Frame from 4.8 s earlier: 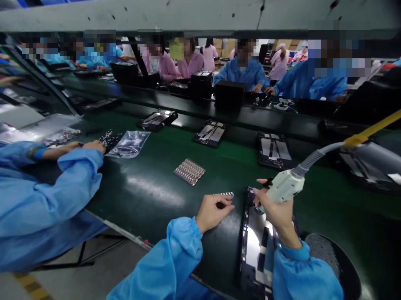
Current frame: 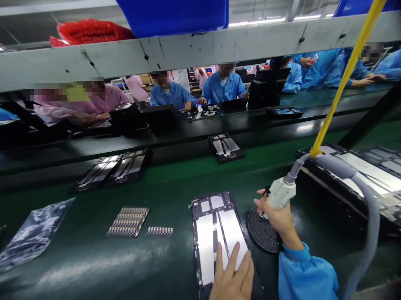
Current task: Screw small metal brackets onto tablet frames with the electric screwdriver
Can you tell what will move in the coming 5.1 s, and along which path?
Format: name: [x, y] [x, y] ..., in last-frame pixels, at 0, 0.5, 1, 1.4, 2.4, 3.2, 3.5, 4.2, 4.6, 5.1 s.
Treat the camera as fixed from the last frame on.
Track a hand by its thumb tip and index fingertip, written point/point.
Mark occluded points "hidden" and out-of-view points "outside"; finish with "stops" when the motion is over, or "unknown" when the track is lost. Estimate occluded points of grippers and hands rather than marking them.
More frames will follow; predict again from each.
white electric screwdriver: [279, 194] [277, 195] [224, 197] [208, 196] [200, 203] [261, 193] [288, 199] [277, 200] [252, 193] [200, 194]
strip of small metal brackets: [160, 231] [160, 231] [160, 231] [160, 231] [160, 231] [166, 224] [173, 227] [177, 231] [178, 234] [175, 229]
left hand: [250, 273]/[253, 269] [198, 258]/[202, 255] [198, 234]/[197, 236] [200, 229]/[201, 227] [199, 230]/[200, 230] [159, 234]/[158, 228] [167, 235]/[161, 234] [167, 235]/[165, 230] [169, 239]/[166, 236] [165, 238]/[167, 239]
right hand: [255, 198]/[260, 192] [256, 199]/[260, 194] [195, 215]/[200, 202] [185, 211]/[189, 198] [177, 218]/[182, 210] [229, 208]/[234, 197] [256, 201]/[263, 194] [249, 203]/[254, 196] [215, 205]/[220, 191] [178, 209]/[183, 199]

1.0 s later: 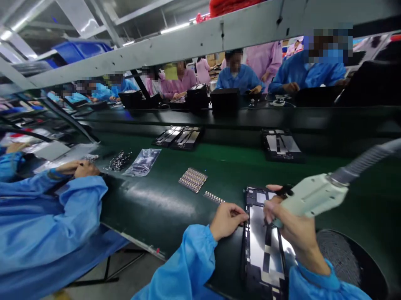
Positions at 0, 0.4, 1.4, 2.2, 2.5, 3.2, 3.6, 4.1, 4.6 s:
white electric screwdriver: [310, 197] [280, 189] [269, 191] [384, 217] outside [393, 237] [369, 211] [271, 182] [271, 182]
strip of small metal brackets: [214, 197] [214, 197] [214, 197] [218, 194] [227, 199] [229, 204] [230, 207] [226, 202] [223, 201]
left hand: [249, 217]/[246, 218] [251, 213]/[251, 213] [249, 214]/[249, 215] [212, 199]/[210, 194] [220, 202]/[215, 200] [220, 202]/[217, 198] [221, 207]/[218, 203] [217, 204]/[219, 205] [219, 193]/[221, 188]
right hand: [267, 199]/[270, 190] [250, 192]/[254, 182] [240, 194]/[245, 189] [310, 212]/[318, 203] [345, 221]/[360, 218] [331, 219]/[340, 214] [293, 200]/[300, 189] [242, 187]/[247, 180] [242, 186]/[247, 181]

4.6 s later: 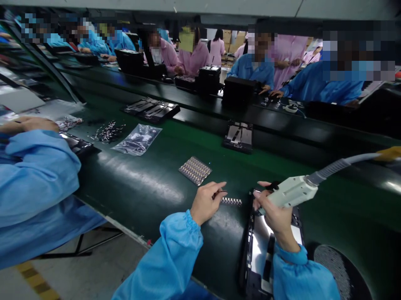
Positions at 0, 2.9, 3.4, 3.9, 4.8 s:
white electric screwdriver: [291, 193] hidden [384, 246] outside [385, 259]
black tablet frame with silver panels: [239, 135] [216, 124] [302, 226] [276, 244] [309, 254]
left hand: [225, 191]/[228, 186] [207, 121]/[209, 119] [267, 221]/[274, 217] [273, 284]/[275, 287] [270, 243]/[270, 240]

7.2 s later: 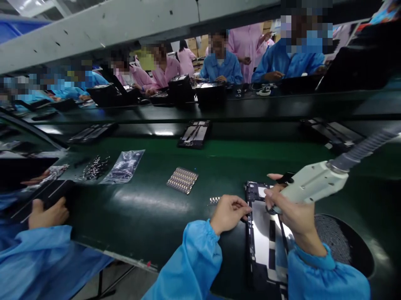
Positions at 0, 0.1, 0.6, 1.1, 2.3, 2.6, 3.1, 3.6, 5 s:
white electric screwdriver: [312, 183] [310, 183] [288, 185] [279, 184] outside [388, 222] [373, 226] [349, 213] [278, 177]
strip of small metal brackets: [215, 201] [215, 201] [215, 201] [215, 201] [220, 199] [222, 198] [222, 202] [223, 197] [219, 191]
left hand: [254, 210]/[249, 211] [253, 212]/[250, 214] [253, 209]/[249, 207] [252, 209]/[247, 206] [217, 203]/[213, 200] [219, 202]/[213, 199] [216, 202]/[214, 201] [216, 200]/[216, 202] [235, 197]/[237, 198]
right hand: [267, 187]/[272, 178] [265, 187]/[271, 180] [251, 190]/[254, 184] [244, 189]/[249, 181] [332, 212]/[345, 210] [327, 212]/[333, 203] [324, 217]/[332, 221] [284, 202]/[285, 202] [244, 183]/[249, 174]

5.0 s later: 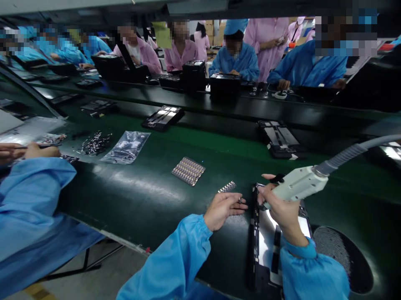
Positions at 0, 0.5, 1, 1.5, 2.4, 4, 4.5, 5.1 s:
white electric screwdriver: [298, 184] [292, 185] [286, 188] [279, 186] [323, 197] hidden [365, 210] outside
black tablet frame with silver panels: [280, 240] [280, 240] [280, 240] [280, 240] hidden [238, 134] stops
black tablet frame with silver panels: [278, 138] [278, 138] [278, 138] [278, 138] [278, 138] [242, 125] [262, 172] [273, 235]
left hand: [244, 197]/[243, 198] [247, 201]/[240, 200] [239, 194]/[236, 193] [231, 192]/[229, 190] unknown
right hand: [260, 184]/[265, 177] [258, 185]/[263, 181] [255, 188]/[257, 186] [254, 186]/[259, 179] [288, 194]/[283, 180] unknown

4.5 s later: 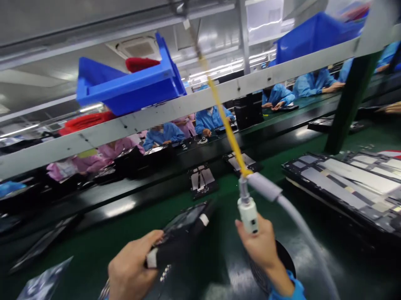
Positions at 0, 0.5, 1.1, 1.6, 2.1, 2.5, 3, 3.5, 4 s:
white electric screwdriver: [248, 214] [284, 219] [272, 219] [276, 220] [211, 232] [190, 236] [189, 241] [193, 244] [268, 218]
strip of small metal brackets: [165, 273] [165, 273] [165, 273] [165, 273] [165, 273] [165, 273] [165, 273] [173, 269] [182, 276]
black tablet frame with silver panels: [182, 232] [220, 298] [225, 296] stops
left hand: [153, 253]/[161, 236] outside outside outside/[190, 297] [196, 276]/[198, 277] [198, 275]/[197, 272] [195, 272]/[194, 271] [172, 287]/[165, 280] [176, 283]/[177, 287]
right hand: [236, 221]/[237, 216] [255, 228]/[261, 221] [250, 230]/[253, 225] [247, 230]/[259, 243] [181, 260]/[186, 238] [168, 260]/[173, 239] [167, 265]/[174, 252] [170, 265]/[177, 247] [242, 234]/[253, 230]

